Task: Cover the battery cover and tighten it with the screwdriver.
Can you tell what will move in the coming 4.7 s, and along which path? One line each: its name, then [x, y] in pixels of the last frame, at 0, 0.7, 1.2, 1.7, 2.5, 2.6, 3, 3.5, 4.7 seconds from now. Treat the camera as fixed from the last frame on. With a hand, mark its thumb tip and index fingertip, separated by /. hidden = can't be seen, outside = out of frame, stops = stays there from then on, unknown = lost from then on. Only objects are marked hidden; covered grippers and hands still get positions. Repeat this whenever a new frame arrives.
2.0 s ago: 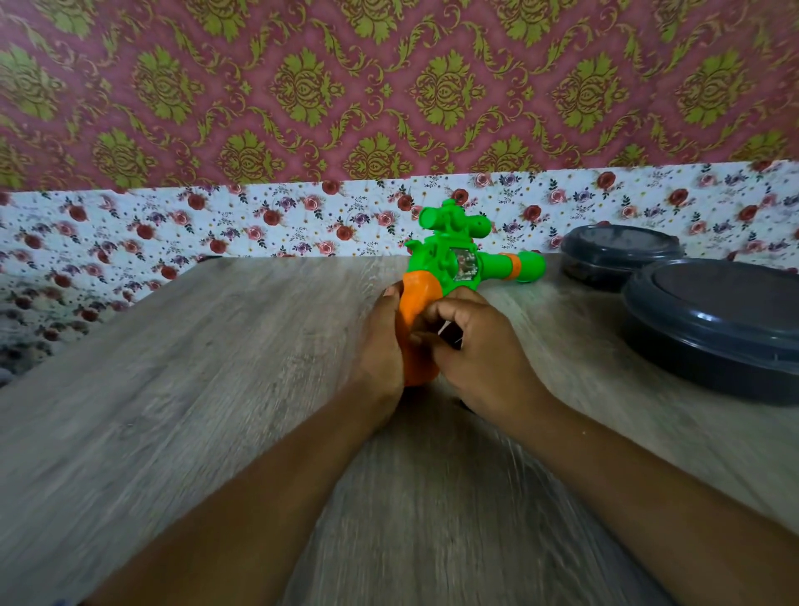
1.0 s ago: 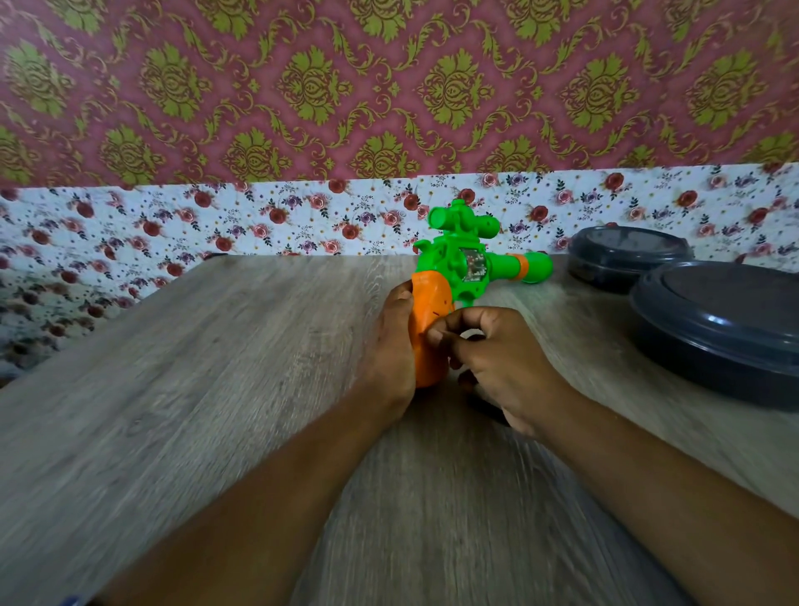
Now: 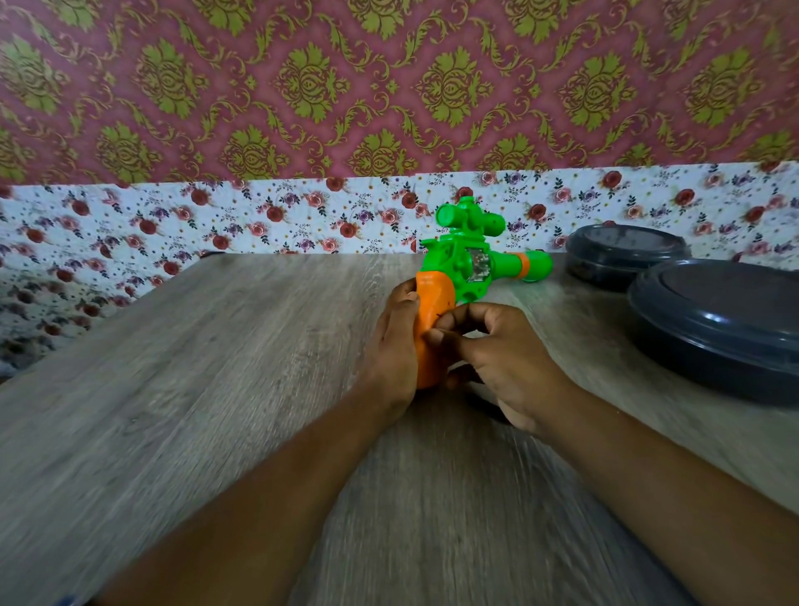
green and orange toy gun: [458, 266] [457, 266] [438, 269] [435, 269] [429, 269] [429, 269] [430, 268] [438, 268] [441, 268]
small black screwdriver: [493, 411] [493, 411] [493, 411] [472, 323] [444, 311] [444, 311] [439, 313] [429, 328] [435, 329]
left hand: [413, 286]/[424, 270] [420, 280]/[427, 271] [393, 291]/[434, 305] [384, 290]/[420, 302] [368, 278]/[421, 292] [367, 277]/[434, 299] [369, 275]/[423, 290] [376, 274]/[445, 296] [383, 272]/[436, 297]
right hand: [422, 328]/[432, 332] [419, 331]/[435, 337] [462, 396]/[489, 384] [461, 328]/[468, 339] [442, 309]/[432, 310] [442, 311]/[429, 309] [441, 311]/[423, 311] [429, 313]/[445, 325] [417, 308]/[456, 321]

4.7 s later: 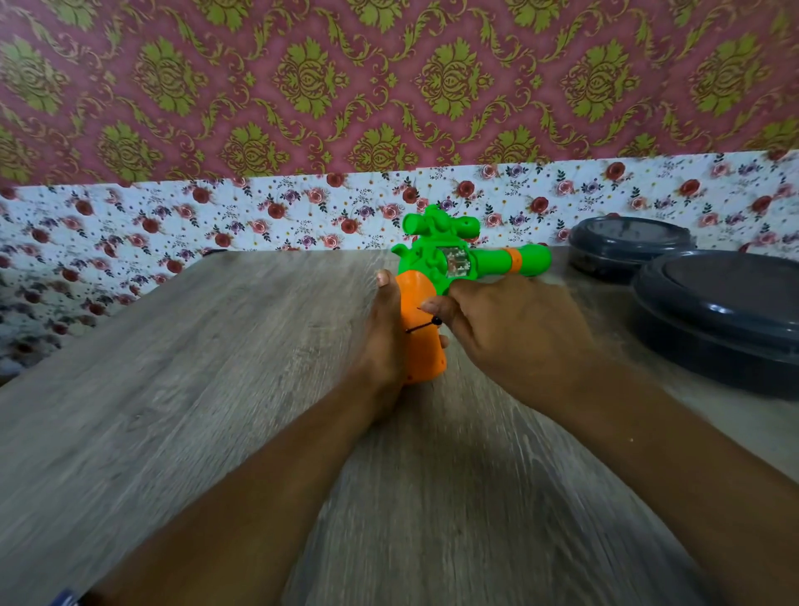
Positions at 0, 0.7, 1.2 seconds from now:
right hand: [415, 302]/[456, 315] [408, 304]/[436, 307] [414, 304]/[457, 327]

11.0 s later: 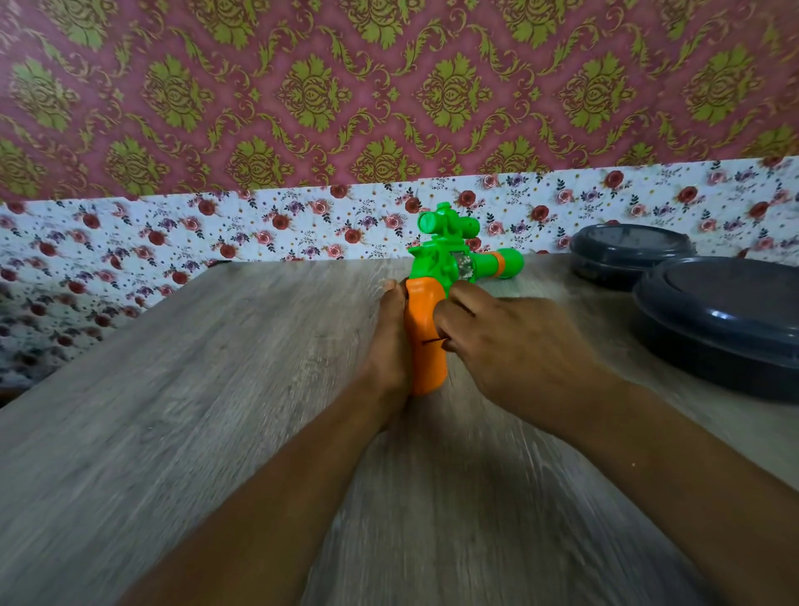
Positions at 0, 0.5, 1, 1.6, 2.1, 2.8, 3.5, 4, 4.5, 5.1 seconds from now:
green and orange toy gun: hidden [440, 265] [433, 264] [430, 266] [436, 269] [438, 270] [435, 271] [441, 270] [441, 269] [412, 296]
small black screwdriver: hidden [455, 338] [478, 306] [444, 325] [423, 339] [429, 342] [446, 340] [453, 354] [447, 341] [462, 342]

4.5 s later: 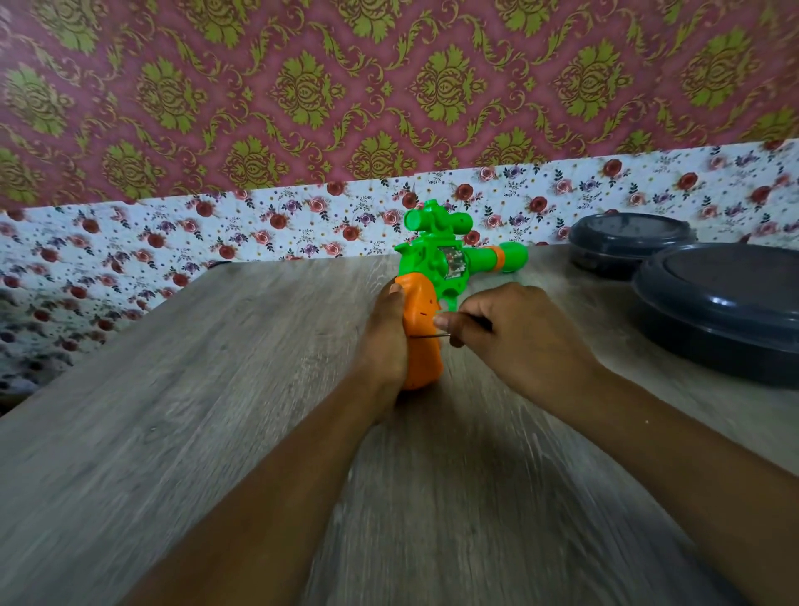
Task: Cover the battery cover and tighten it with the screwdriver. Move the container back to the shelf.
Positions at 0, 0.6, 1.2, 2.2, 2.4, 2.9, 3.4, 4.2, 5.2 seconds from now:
green and orange toy gun: [438, 264] [410, 292] [403, 300] stops
small black screwdriver: [444, 335] [461, 336] [458, 336] [568, 374] [564, 372] [554, 369] [547, 363] [761, 235] outside
large round dark lidded container: [725, 309] [725, 309] [725, 309] [725, 309] [725, 309] [725, 309] [725, 309] [725, 309] [746, 317]
left hand: [394, 283]/[413, 286] [386, 308]/[376, 326] [382, 319]/[368, 341] [532, 387]/[514, 337] [533, 387]/[515, 336] [527, 391]/[512, 371] [519, 390]/[513, 375] [602, 298]/[560, 306] [620, 234]/[617, 241]
right hand: [428, 306]/[453, 339] [453, 330]/[435, 328] [453, 333]/[437, 326] [581, 383]/[544, 370] [580, 387]/[545, 370] [584, 389]/[549, 381] [578, 384]/[554, 392] [749, 252]/[739, 241] outside

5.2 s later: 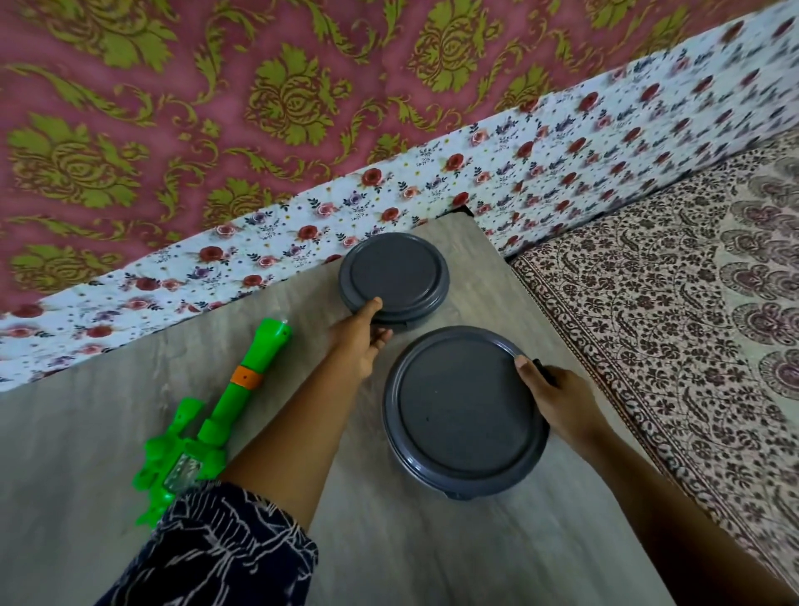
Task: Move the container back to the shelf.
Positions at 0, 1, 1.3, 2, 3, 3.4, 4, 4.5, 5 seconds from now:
small black screwdriver: [544, 372] hidden hidden hidden outside outside hidden hidden hidden
small round dark lidded container: [395, 280] [1, 547] outside outside hidden outside outside outside outside
large round dark lidded container: [466, 411] [219, 544] [180, 530] outside outside outside outside outside outside
left hand: [382, 303]/[381, 311] outside outside outside unknown
right hand: [517, 358]/[543, 400] [276, 515]/[289, 579] [232, 481]/[255, 546] outside outside outside outside outside outside

